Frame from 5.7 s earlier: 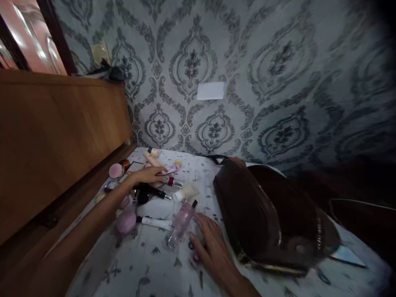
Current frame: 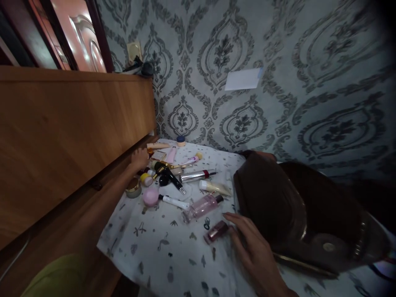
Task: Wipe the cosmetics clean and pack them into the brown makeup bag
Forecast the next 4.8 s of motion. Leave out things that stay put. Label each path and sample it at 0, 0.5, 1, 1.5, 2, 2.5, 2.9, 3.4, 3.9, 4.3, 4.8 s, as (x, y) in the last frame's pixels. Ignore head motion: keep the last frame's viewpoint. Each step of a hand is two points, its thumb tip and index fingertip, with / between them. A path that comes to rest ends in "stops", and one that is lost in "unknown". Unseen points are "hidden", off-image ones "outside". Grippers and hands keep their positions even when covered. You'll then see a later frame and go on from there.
square gold compact with glitter lid: (158, 155) (158, 155) (158, 155) (158, 155) (158, 155) (158, 155) (158, 155) (160, 154) (159, 153) (175, 136) (221, 212)
white wipe: (175, 192) (175, 192) (175, 192) (172, 194) (175, 167) (182, 206) (194, 230) hidden hidden hidden (168, 188)
small pink lip tint bottle: (216, 232) (212, 232) (204, 226) (194, 213) (195, 214) hidden hidden hidden hidden hidden (196, 218)
left hand: (152, 158)/(149, 152) (151, 161)/(151, 156) (153, 165)/(154, 155) (171, 195)/(168, 193) (174, 167)/(171, 166) (182, 204)/(186, 204) (190, 222)/(190, 223) (196, 226)/(194, 222) (193, 219)/(193, 217) (186, 217)/(189, 218) (169, 177)/(170, 178)
right hand: (231, 229)/(223, 219) (221, 236)/(213, 221) (209, 230)/(202, 223) (201, 218)/(194, 209) (202, 221)/(197, 209) (206, 213)/(203, 202) (190, 178)/(186, 174) (157, 153)/(160, 150) (156, 145)/(158, 144) (171, 130)/(175, 132) (221, 203)/(222, 204)

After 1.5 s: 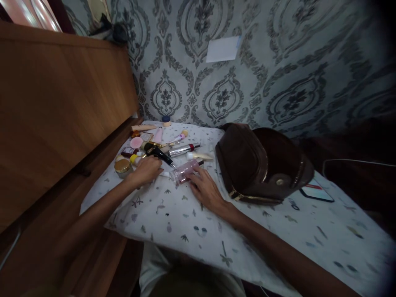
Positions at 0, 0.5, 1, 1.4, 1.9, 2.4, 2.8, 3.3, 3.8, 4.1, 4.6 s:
square gold compact with glitter lid: (146, 137) (146, 137) (146, 137) (146, 137) (147, 135) (146, 134) (161, 109) (208, 173) (213, 173) (215, 174) (210, 175)
white wipe: (165, 168) (165, 143) (175, 175) (186, 192) hidden hidden hidden (161, 162) (166, 163) (170, 164) (176, 165)
left hand: (163, 169)/(160, 168) (163, 143)/(160, 143) (174, 173)/(178, 173) (183, 187)/(183, 188) (188, 189)/(186, 186) (185, 184)/(185, 182) (179, 182)/(182, 183) (160, 152)/(161, 154) (182, 152)/(180, 150) (190, 176)/(182, 173) (183, 162)/(180, 161)
right hand: (192, 183)/(186, 177) (193, 185)/(188, 177) (195, 178)/(192, 170) (180, 152)/(175, 149) (144, 134)/(146, 132) (142, 126)/(145, 125) (157, 104)/(161, 107) (208, 166)/(208, 167) (215, 168)/(214, 172) (216, 169)/(214, 171) (210, 172)/(209, 171)

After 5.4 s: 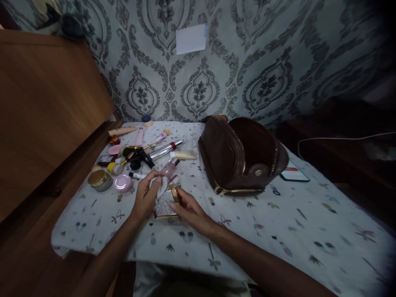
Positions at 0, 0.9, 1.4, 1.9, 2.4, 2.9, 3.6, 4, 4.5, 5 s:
square gold compact with glitter lid: (166, 203) (165, 202) (166, 206) (161, 211) (168, 203) (177, 229) (163, 234) (172, 219) (173, 207) (171, 194)
white wipe: (161, 185) (158, 189) (157, 186) (160, 189) (163, 183) (165, 218) (151, 213) (153, 210) (160, 210) (171, 211)
left hand: (161, 176)/(165, 179) (157, 182)/(159, 181) (158, 178)/(159, 178) (162, 184)/(164, 180) (160, 179)/(161, 177) (158, 207)/(166, 199) (146, 206)/(151, 198) (148, 208)/(148, 196) (154, 210)/(157, 192) (165, 219)/(167, 199)
right hand: (171, 204)/(166, 197) (171, 196)/(168, 194) (171, 193)/(168, 196) (167, 207)/(164, 201) (172, 194)/(166, 192) (171, 242)/(158, 203) (168, 262)/(149, 214) (178, 219)/(158, 199) (177, 200)/(165, 193) (180, 191)/(172, 188)

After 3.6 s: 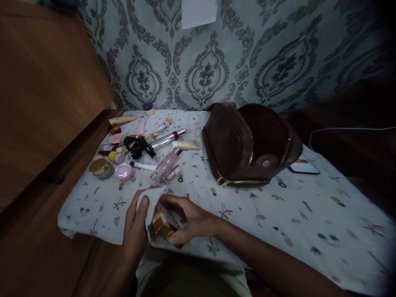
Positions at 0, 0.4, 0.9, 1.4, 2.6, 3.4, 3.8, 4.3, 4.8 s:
square gold compact with glitter lid: (163, 222) (173, 208) (174, 196) (172, 184) (175, 192) (176, 190) (176, 188) (178, 187) (182, 185)
white wipe: (152, 201) (154, 199) (161, 199) (171, 200) (154, 190) (170, 188) (183, 203) (187, 210) (174, 208)
left hand: (146, 194)/(152, 187) (148, 197)/(149, 185) (154, 198)/(158, 182) (165, 208)/(168, 188) (151, 191)/(152, 180) (163, 196)/(172, 182) (176, 212)/(189, 199) (180, 217)/(192, 214) (166, 212)/(180, 211)
right hand: (168, 248)/(150, 202) (178, 208)/(159, 188) (178, 190)/(166, 182) (181, 180)/(173, 178) (182, 173)/(162, 188) unknown

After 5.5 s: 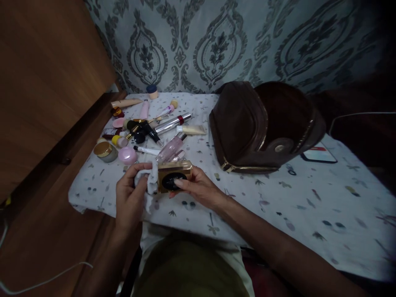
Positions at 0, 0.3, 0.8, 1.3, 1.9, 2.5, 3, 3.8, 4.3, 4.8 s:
square gold compact with glitter lid: (174, 177) (176, 178) (184, 177) (186, 156) (188, 156) (189, 156) (193, 155) (207, 151) (209, 150) (210, 153)
white wipe: (150, 180) (156, 172) (169, 171) (177, 168) (193, 174) (199, 172) (178, 151) (211, 172) (209, 170) (193, 138)
left hand: (148, 173)/(150, 167) (150, 175)/(161, 167) (158, 176)/(170, 164) (171, 181)/(173, 159) (174, 179)/(187, 159) (192, 184)/(199, 167) (181, 165)/(177, 142) (200, 184)/(207, 183) (197, 181)/(208, 174) (199, 164)/(190, 139)
right hand: (174, 181)/(170, 173) (173, 184)/(167, 173) (175, 183)/(173, 177) (188, 154)/(187, 152) (187, 155)/(180, 163) (197, 150)/(184, 152) (197, 148)/(185, 150) (209, 141)/(188, 147) (221, 138)/(188, 145) (215, 141)/(203, 142)

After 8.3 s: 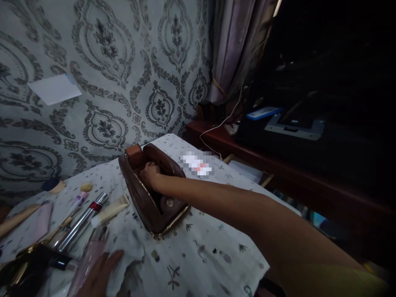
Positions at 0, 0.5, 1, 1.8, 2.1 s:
white wipe: hidden hidden (127, 257) (123, 276) (110, 286)

